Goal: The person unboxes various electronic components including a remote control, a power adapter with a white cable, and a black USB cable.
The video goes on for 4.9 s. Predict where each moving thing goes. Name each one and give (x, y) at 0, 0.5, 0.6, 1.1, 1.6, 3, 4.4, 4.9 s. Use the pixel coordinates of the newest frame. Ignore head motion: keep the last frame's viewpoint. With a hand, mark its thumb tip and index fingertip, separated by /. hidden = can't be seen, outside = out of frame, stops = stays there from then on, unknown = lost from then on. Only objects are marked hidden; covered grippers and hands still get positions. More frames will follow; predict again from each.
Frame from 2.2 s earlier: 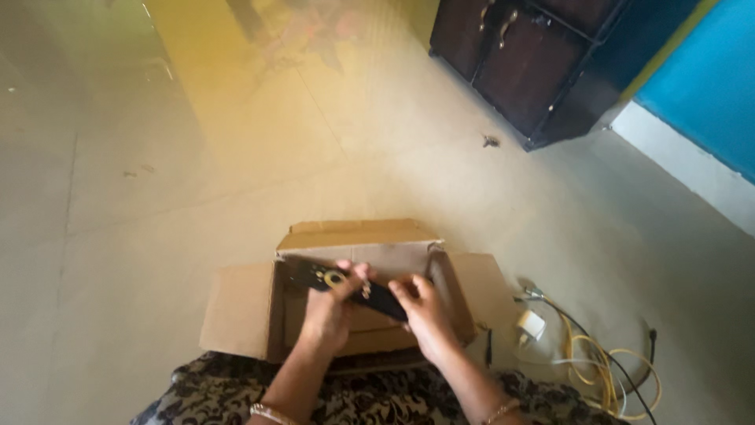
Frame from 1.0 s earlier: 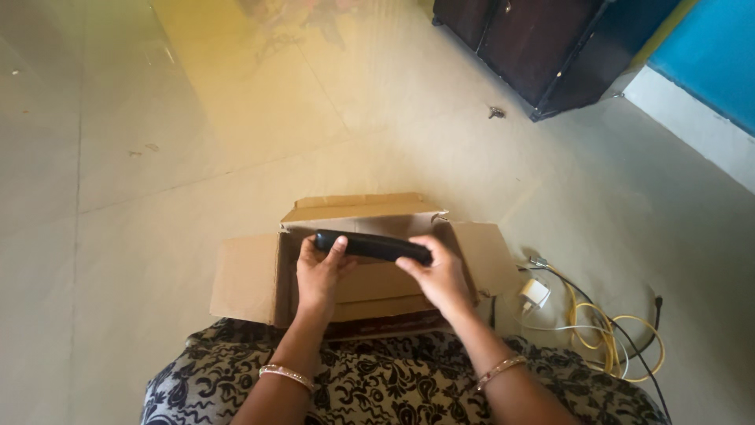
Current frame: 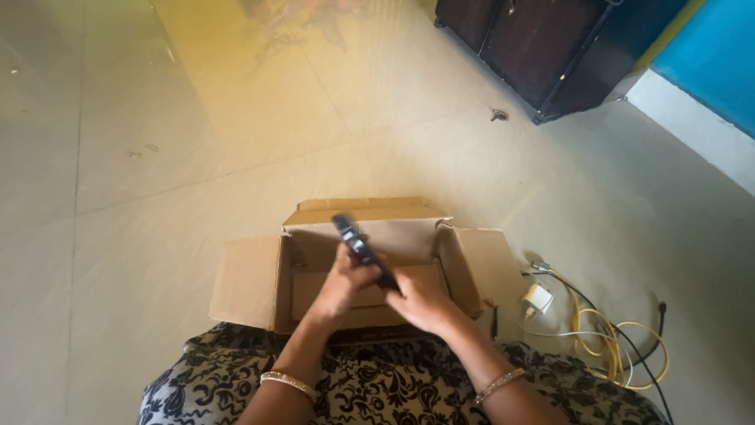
black remote control: (368, 255) (354, 275) (343, 278) (341, 281) (342, 274) (316, 275) stops
white power adapter with cable: (538, 297) (538, 297) (538, 297) (538, 297) (538, 297) (538, 297) (552, 283) (575, 256)
left hand: (378, 264)/(370, 242) (345, 276)/(362, 250) (334, 275)/(353, 259) (333, 274)/(340, 271) (347, 282)/(352, 271) (564, 313)/(570, 303) (539, 313)/(533, 279) (560, 302)/(555, 267)
right hand: (389, 300)/(388, 285) (413, 274)/(414, 260) (414, 275)/(417, 261) (408, 285)/(411, 272) (406, 285)/(409, 269) (571, 272)/(561, 271) (540, 289)/(539, 291) (567, 257)/(562, 264)

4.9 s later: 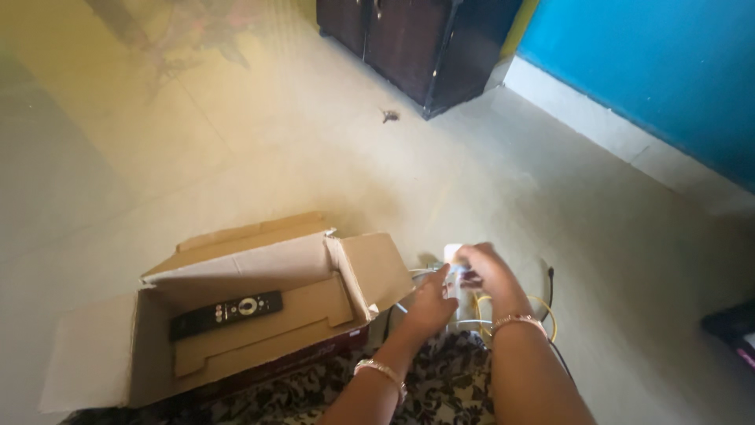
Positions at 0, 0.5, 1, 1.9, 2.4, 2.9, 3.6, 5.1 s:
white power adapter with cable: (454, 255) (446, 153) (275, 212) (192, 272) (168, 269) (204, 308) (164, 335) (166, 340)
left hand: (453, 302)/(446, 267) (417, 274)/(415, 237) (287, 257)/(295, 231) (202, 264)/(220, 261) (174, 264)/(203, 262) (249, 297)/(261, 285) (229, 278)/(253, 287) (198, 272)/(227, 243)
right hand: (458, 254)/(456, 262) (475, 165)/(459, 145) (305, 228)/(314, 194) (246, 296)/(254, 270) (248, 312)/(256, 304) (276, 253)/(281, 248) (285, 251)/(286, 249) (248, 314)/(253, 299)

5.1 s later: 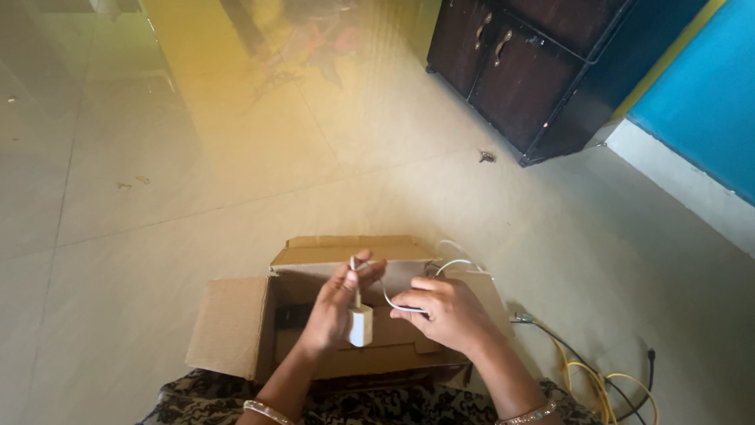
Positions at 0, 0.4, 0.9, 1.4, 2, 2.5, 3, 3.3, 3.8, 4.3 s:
white power adapter with cable: (361, 326) (373, 339) (363, 347) (343, 318) (365, 323) (364, 346) (348, 343) (333, 334) (305, 289) (354, 306)
left hand: (353, 271)/(371, 250) (386, 294)/(402, 295) (381, 290)/(392, 307) (331, 264)/(357, 258) (376, 289)/(383, 270) (394, 309)/(396, 315) (366, 284)/(374, 310) (338, 273)/(339, 296) (278, 248)/(294, 242) (342, 265)/(358, 258)
right hand: (393, 315)/(396, 303) (390, 302)/(395, 295) (424, 275)/(403, 256) (441, 284)/(426, 281) (399, 306)/(399, 304) (434, 272)/(420, 267) (457, 261)/(440, 243) (467, 254)/(448, 236) (483, 249)/(472, 239) (456, 297)/(442, 300)

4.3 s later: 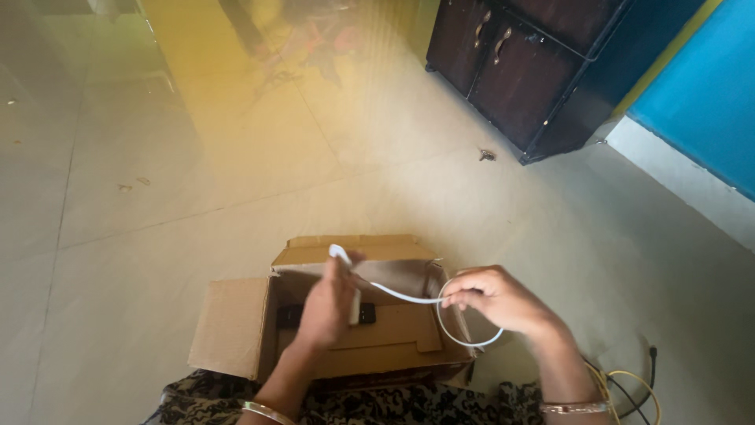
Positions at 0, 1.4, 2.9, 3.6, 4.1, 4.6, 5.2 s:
white power adapter with cable: (354, 307) (325, 310) (336, 316) (336, 318) (353, 335) (368, 348) (365, 343)
left hand: (342, 266)/(358, 258) (317, 261)/(339, 238) (324, 258)/(345, 269) (322, 260)/(338, 274) (356, 276)/(373, 297) (393, 308)/(400, 313) (369, 287)/(389, 298)
right hand: (456, 297)/(443, 301) (416, 288)/(408, 281) (533, 241)/(524, 232) (488, 243)/(469, 256) (424, 284)/(415, 245) (400, 297)/(390, 274) (405, 293)/(399, 283)

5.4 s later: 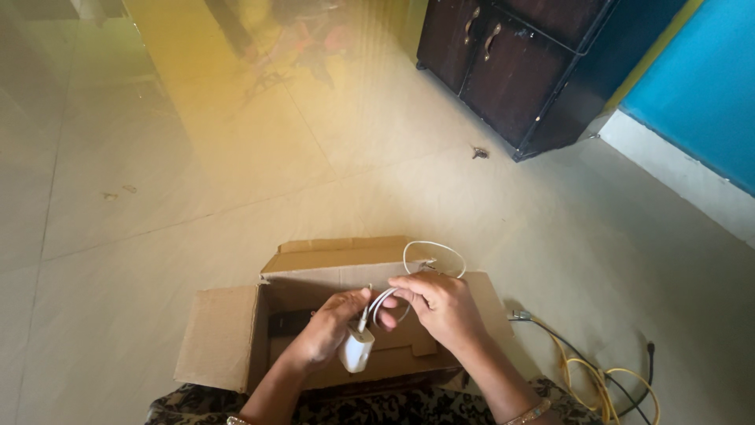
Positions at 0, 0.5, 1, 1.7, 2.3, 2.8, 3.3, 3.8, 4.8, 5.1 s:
white power adapter with cable: (356, 349) (360, 349) (351, 351) (366, 294) (361, 296) (362, 327) (352, 332) (345, 341) (331, 335) (336, 328)
left hand: (366, 288)/(394, 305) (374, 292)/(378, 294) (346, 279)/(360, 268) (365, 292)/(367, 276) (366, 299)/(366, 280) (372, 290)/(379, 305) (362, 288)/(366, 315) (362, 295)/(374, 285) (327, 272)/(373, 267) (326, 267)/(366, 256)
right hand: (401, 287)/(393, 279) (392, 302)/(396, 299) (362, 329)/(355, 305) (390, 292)/(397, 284) (385, 295)/(393, 286) (388, 299)/(387, 281) (400, 333)/(385, 266) (369, 322)/(360, 297) (363, 318)/(360, 272) (366, 316)/(361, 305)

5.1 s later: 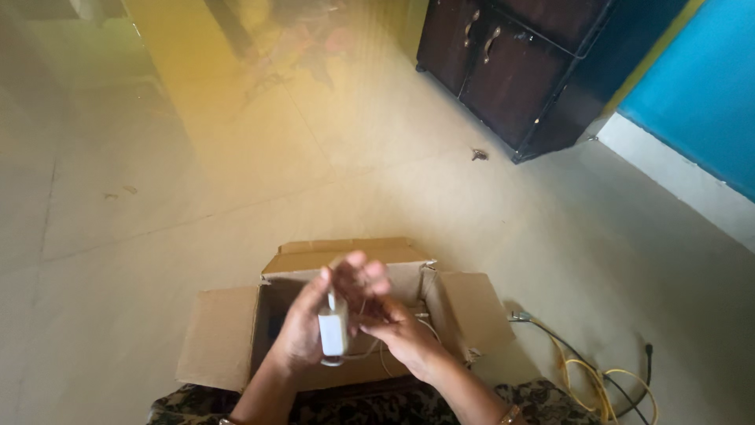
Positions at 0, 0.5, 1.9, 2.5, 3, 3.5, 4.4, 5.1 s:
white power adapter with cable: (334, 332) (340, 313) (313, 347) (282, 302) (332, 337) (340, 354) (342, 372) (304, 348)
left hand: (325, 271)/(365, 260) (345, 276)/(328, 238) (329, 282)/(356, 304) (248, 259)/(270, 237) (331, 272)/(366, 285) (352, 288)/(376, 318) (385, 328)/(388, 349) (321, 286)/(316, 318)
right hand: (364, 320)/(359, 309) (373, 319)/(369, 309) (458, 261)/(426, 285) (406, 304)/(388, 297) (397, 314)/(394, 320) (397, 300)/(398, 283) (387, 311)/(398, 307) (483, 238)/(466, 249)

